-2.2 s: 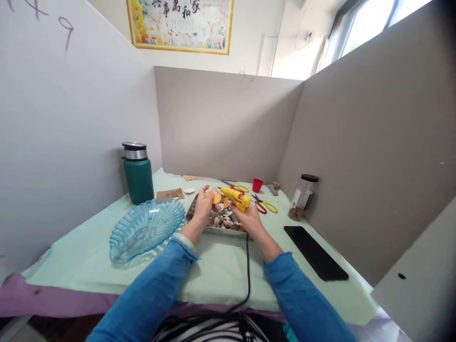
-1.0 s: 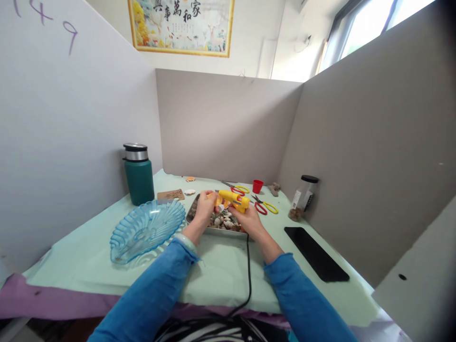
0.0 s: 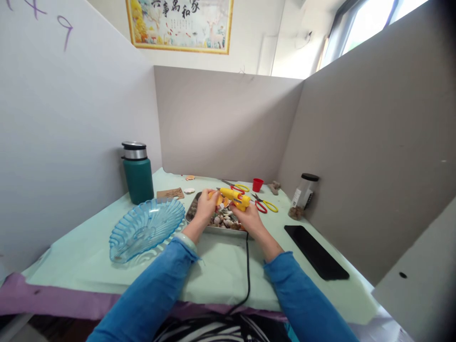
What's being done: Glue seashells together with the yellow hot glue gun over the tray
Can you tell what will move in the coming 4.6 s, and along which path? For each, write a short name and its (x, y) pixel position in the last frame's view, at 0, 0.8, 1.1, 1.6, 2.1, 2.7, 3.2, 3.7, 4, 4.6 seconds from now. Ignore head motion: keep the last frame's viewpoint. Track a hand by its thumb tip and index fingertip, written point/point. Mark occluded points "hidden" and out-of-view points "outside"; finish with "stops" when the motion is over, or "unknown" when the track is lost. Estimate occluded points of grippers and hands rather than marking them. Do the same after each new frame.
yellow hot glue gun: (236, 197) (235, 198) (235, 197) (236, 197) (236, 196) (247, 191) stops
orange scallop seashells: (214, 198) (215, 197) (214, 197) (215, 197) (213, 196) (226, 202) (228, 205) stops
left hand: (219, 192)/(216, 192) (217, 192)/(215, 192) (217, 191)/(215, 191) (218, 191)/(215, 191) (212, 188)/(212, 189) (231, 197)/(226, 197) (236, 198)/(232, 199) (231, 193)/(227, 200) (232, 194)/(229, 201) (235, 198)/(231, 198)
right hand: (230, 205)/(230, 206) (230, 205)/(230, 206) (229, 205)/(230, 206) (230, 205)/(230, 205) (230, 205)/(230, 205) (236, 199)/(237, 199) stops

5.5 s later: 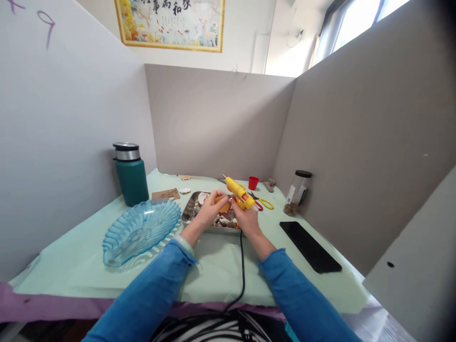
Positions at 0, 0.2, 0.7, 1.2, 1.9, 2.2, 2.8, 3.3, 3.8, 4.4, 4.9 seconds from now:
yellow hot glue gun: (239, 192) (238, 192) (239, 192) (236, 193) (232, 195) (231, 195) (230, 197) (231, 196) (243, 190) stops
orange scallop seashells: (223, 204) (222, 204) (222, 204) (218, 201) (213, 197) (213, 197) (212, 198) (210, 196) (223, 202) stops
right hand: (231, 199)/(232, 196) (231, 199)/(231, 197) (230, 198)/(230, 198) (226, 201)/(226, 200) (226, 203)/(228, 205) (226, 203)/(228, 206) (225, 204)/(227, 206) (225, 203)/(227, 204) (231, 197)/(233, 198) (231, 198)/(232, 200) (231, 197)/(235, 204)

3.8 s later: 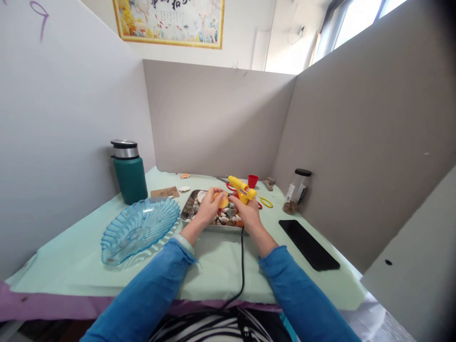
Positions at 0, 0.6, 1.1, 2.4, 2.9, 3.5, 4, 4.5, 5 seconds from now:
yellow hot glue gun: (243, 188) (242, 190) (242, 191) (243, 190) (234, 194) stops
orange scallop seashells: (222, 200) (223, 202) (222, 201) (221, 200) (210, 192) stops
left hand: (227, 193)/(223, 193) (232, 196)/(229, 198) (232, 195)/(228, 199) (229, 193)/(226, 197) (220, 187)/(218, 189) (217, 184)/(216, 191) (221, 189)/(218, 194) (218, 190)/(212, 188) (217, 188)/(210, 187)
right hand: (231, 196)/(233, 196) (231, 196)/(232, 199) (231, 195)/(234, 203) (231, 194)/(234, 201) (225, 200)/(228, 204) stops

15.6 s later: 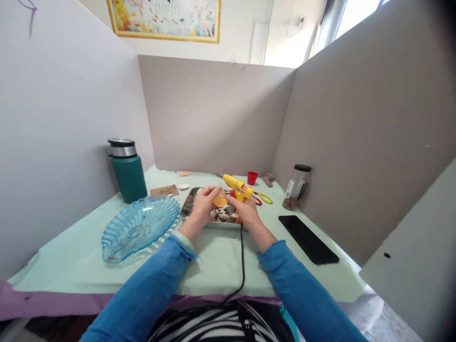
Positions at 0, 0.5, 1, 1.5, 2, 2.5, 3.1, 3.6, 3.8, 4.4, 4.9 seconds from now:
orange scallop seashells: (220, 199) (225, 199) (227, 200) (228, 200) (229, 200) (228, 199) (225, 202) (224, 203) (225, 203) (230, 203) (228, 192)
left hand: (223, 188)/(220, 190) (228, 194)/(222, 191) (230, 194)/(227, 196) (228, 190)/(228, 198) (228, 190)/(227, 198) (225, 195)/(220, 196) (222, 195)/(223, 194) (224, 194)/(222, 193) (224, 193)/(222, 192) (226, 196)/(226, 195) (224, 193)/(221, 196)

